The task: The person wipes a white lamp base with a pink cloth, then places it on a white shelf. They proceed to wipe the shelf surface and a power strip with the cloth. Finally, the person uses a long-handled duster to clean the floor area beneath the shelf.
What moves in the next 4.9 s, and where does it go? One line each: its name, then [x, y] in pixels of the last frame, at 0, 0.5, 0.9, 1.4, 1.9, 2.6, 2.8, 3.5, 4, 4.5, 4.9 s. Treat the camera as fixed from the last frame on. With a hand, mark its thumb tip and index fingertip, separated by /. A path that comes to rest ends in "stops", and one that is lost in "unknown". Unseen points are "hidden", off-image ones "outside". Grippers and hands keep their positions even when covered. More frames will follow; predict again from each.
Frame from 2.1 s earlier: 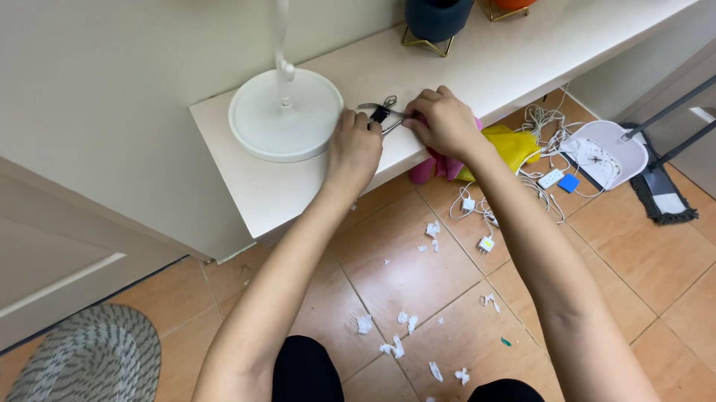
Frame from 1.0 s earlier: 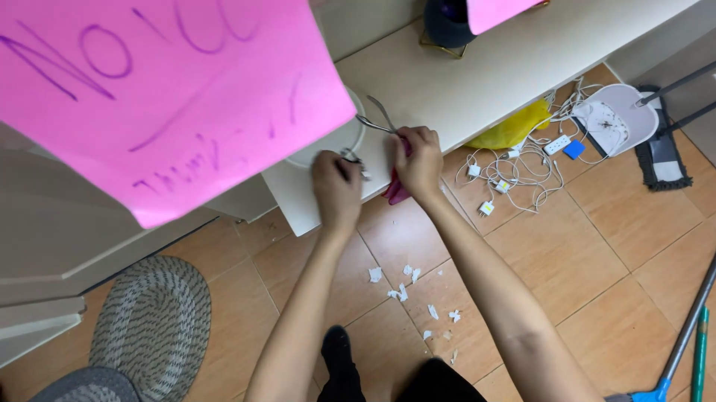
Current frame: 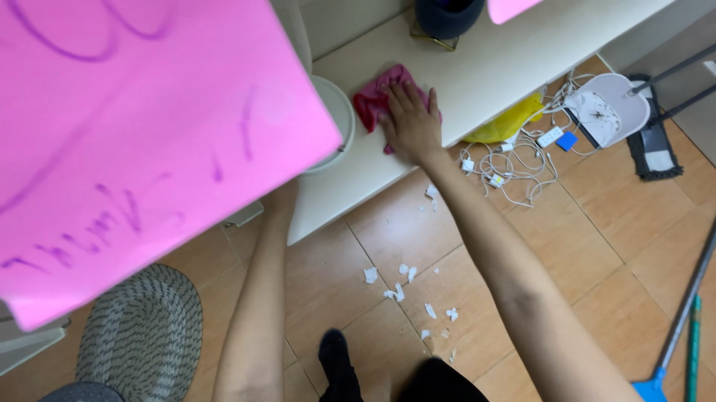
pink cloth: [386, 98] [401, 122] [364, 175] [265, 157] [272, 150] [348, 220] [296, 298] [12, 43] [21, 67] outside outside
white lamp with round base: [324, 123] [316, 143] [346, 116] [275, 117] stops
left hand: [274, 151]/[278, 151] [281, 156]/[281, 157] [318, 124]/[300, 120] [230, 160]/[215, 157] [244, 176]/[234, 171] [198, 220]/[190, 213] [157, 232]/[157, 218] outside outside [86, 41]/[79, 20] outside
right hand: [381, 113]/[389, 84] [385, 116]/[389, 108] [357, 195]/[364, 171] [254, 181]/[247, 143] [260, 169]/[255, 138] [316, 248]/[317, 243] [271, 278]/[279, 271] [30, 147]/outside [9, 106]/outside outside outside

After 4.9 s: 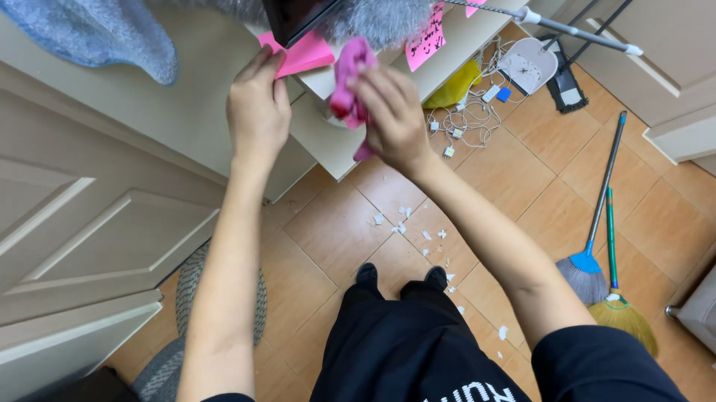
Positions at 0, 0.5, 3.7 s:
pink cloth: [352, 84] [329, 107] hidden
left hand: [279, 80]/[283, 52] [274, 88]/[272, 59] outside
right hand: [363, 115]/[351, 91] [351, 104]/[319, 84] unknown

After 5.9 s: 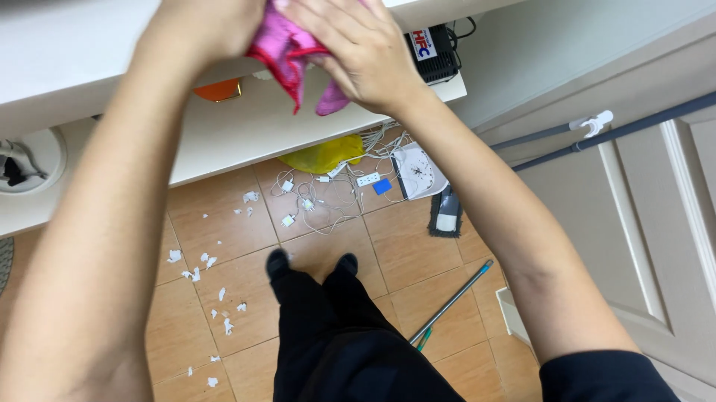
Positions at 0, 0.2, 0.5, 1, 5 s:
pink cloth: [300, 50] [333, 31] [357, 38] [358, 53] [602, 14]
right hand: [314, 56]/[297, 9] [354, 31]/outside [369, 7]/outside outside unknown

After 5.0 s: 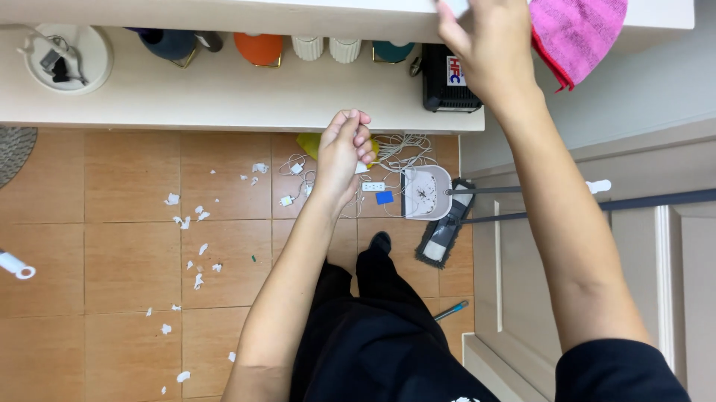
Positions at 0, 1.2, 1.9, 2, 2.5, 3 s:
white remote control: hidden [350, 221] [312, 203] [320, 204] [323, 201] [350, 194]
white battery cover: hidden hidden [366, 230] [361, 229] [352, 221] [369, 219]
left hand: [357, 112]/[366, 123] [338, 190]/[356, 210] [299, 176]/[324, 194] [311, 177]/[333, 196] [311, 178]/[335, 195] [350, 175]/[362, 163]

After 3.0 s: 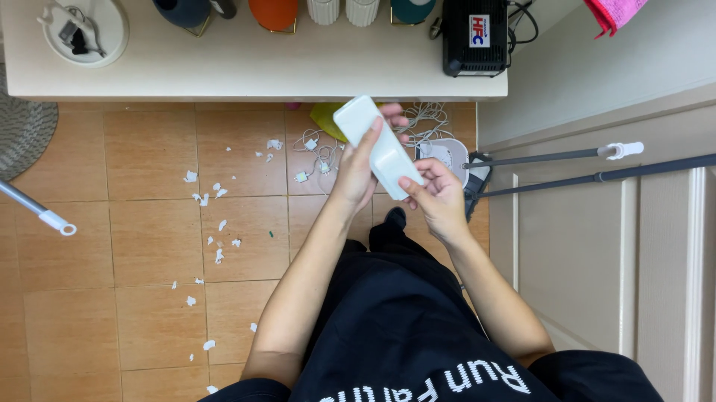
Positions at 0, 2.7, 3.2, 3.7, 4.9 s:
pink cloth: [615, 13] hidden outside [397, 197] [397, 102]
left hand: [380, 124]/[391, 114] [393, 157]/[399, 153] [406, 149]/[412, 145] [386, 182]/[396, 178] [352, 213]/[355, 212]

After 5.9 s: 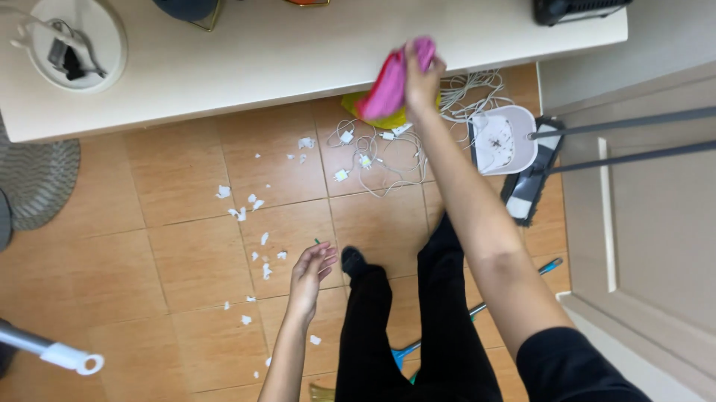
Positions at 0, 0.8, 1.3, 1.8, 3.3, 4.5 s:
pink cloth: [394, 80] [344, 40] [344, 40] [344, 40] hidden hidden
long-handled grey duster: [39, 346] [39, 346] [39, 346] [39, 346] [31, 352] [234, 219]
left hand: [322, 252]/[329, 245] [379, 213]/[387, 207] [427, 227]/[436, 224] [333, 224]/[343, 220] [293, 340]/[306, 333] [157, 269]/[170, 267]
right hand: [414, 45]/[421, 55] [454, 205]/[444, 200] [473, 231]/[462, 226] [409, 223]/[402, 219] outside [255, 372]/[258, 378]

